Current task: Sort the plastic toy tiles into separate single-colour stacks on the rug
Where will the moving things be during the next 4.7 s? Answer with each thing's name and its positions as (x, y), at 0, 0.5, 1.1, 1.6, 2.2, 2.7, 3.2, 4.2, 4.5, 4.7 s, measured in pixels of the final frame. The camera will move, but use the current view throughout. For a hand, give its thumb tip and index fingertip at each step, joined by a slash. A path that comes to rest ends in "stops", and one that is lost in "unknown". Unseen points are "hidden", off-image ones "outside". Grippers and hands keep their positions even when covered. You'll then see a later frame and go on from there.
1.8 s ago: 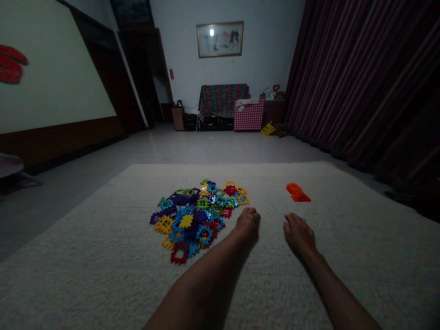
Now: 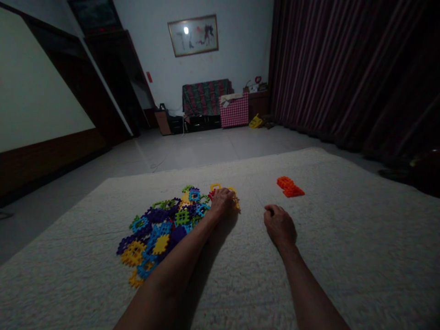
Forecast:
yellow open-frame tile: (234, 200) (248, 203) (247, 213) (248, 213) (249, 213) (249, 213) (249, 213) hidden hidden hidden
yellow square-hole tile: (215, 187) (215, 187) (215, 187) (219, 186) (242, 201) (240, 207) stops
solid yellow tile: (186, 197) (186, 197) (186, 197) (186, 197) (186, 197) hidden hidden (249, 213) stops
solid yellow tile: hidden hidden hidden hidden hidden hidden hidden hidden (207, 191) (231, 199)
left hand: (232, 200)/(235, 196) (246, 206)/(251, 201) (234, 206)/(234, 207) (219, 187)/(216, 184) (242, 201)/(239, 195) (190, 197)/(190, 195) unknown
right hand: (270, 212)/(265, 209) (273, 208)/(269, 203) (250, 214)/(248, 204) (255, 216)/(250, 207) (258, 213)/(254, 202) (258, 214)/(254, 203) (258, 213)/(254, 203) (246, 217)/(248, 202) (250, 216)/(248, 203) (251, 215)/(250, 201)

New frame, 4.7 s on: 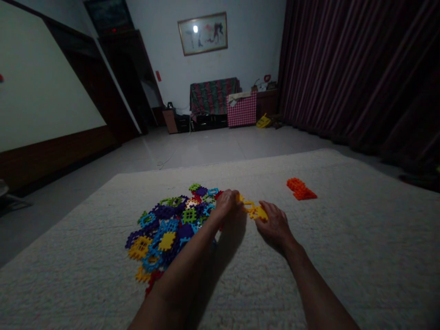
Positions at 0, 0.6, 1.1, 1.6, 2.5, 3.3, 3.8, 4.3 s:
solid yellow tile: (239, 199) (246, 207) (246, 207) hidden hidden hidden hidden hidden
solid yellow tile: (192, 203) (193, 201) (193, 201) (249, 204) (255, 207) hidden hidden hidden
solid yellow tile: (166, 241) (166, 241) (166, 241) (166, 241) (166, 241) (170, 235) (178, 233) (187, 230)
solid yellow tile: (188, 268) (188, 268) (188, 268) (188, 268) (188, 268) (188, 268) (188, 265) (200, 255)
left hand: (240, 202)/(238, 195) (194, 203)/(195, 200) (189, 197)/(190, 193) (237, 201)/(241, 196) (246, 213)/(245, 204) (170, 240)/(173, 232) (164, 233)/(171, 227) (180, 229)/(187, 220)
right hand: (259, 217)/(258, 202) (259, 217)/(258, 202) (260, 217)/(258, 203) (258, 215)/(260, 198) (258, 217)/(258, 199) (189, 276)/(189, 261) (189, 273)/(190, 259) (202, 256)/(203, 239)

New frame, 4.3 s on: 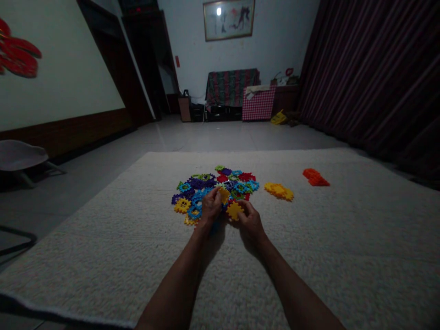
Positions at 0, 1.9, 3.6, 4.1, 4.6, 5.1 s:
solid yellow tile: (235, 211) (287, 206) stops
yellow lattice tile: (183, 205) (186, 200) (276, 195) (277, 199) stops
yellow toothed tile: (190, 220) (190, 220) (190, 220) (197, 221) (203, 222) (210, 224)
red square-hole tile: (202, 230) (202, 230) (202, 230) (202, 230) (202, 230) (210, 240)
left hand: (218, 193)/(222, 188) (184, 197)/(183, 191) (223, 196)/(226, 193) (194, 201)/(198, 197) (195, 213)/(195, 208) (210, 211)/(209, 199)
right hand: (237, 211)/(236, 202) (255, 204)/(252, 195) (264, 198)/(269, 188) (249, 210)/(244, 206) (250, 211)/(244, 207) (251, 208)/(245, 204)

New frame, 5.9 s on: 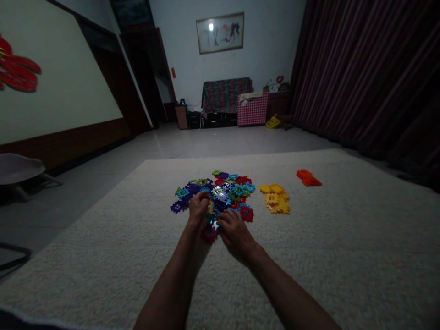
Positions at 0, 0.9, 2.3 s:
yellow toothed tile: (210, 206) (268, 204) hidden
left hand: (208, 199)/(209, 193) (264, 201)/(265, 192) (270, 179)/(270, 177)
right hand: (220, 230)/(214, 224) (267, 211)/(264, 204) (281, 201)/(279, 187)

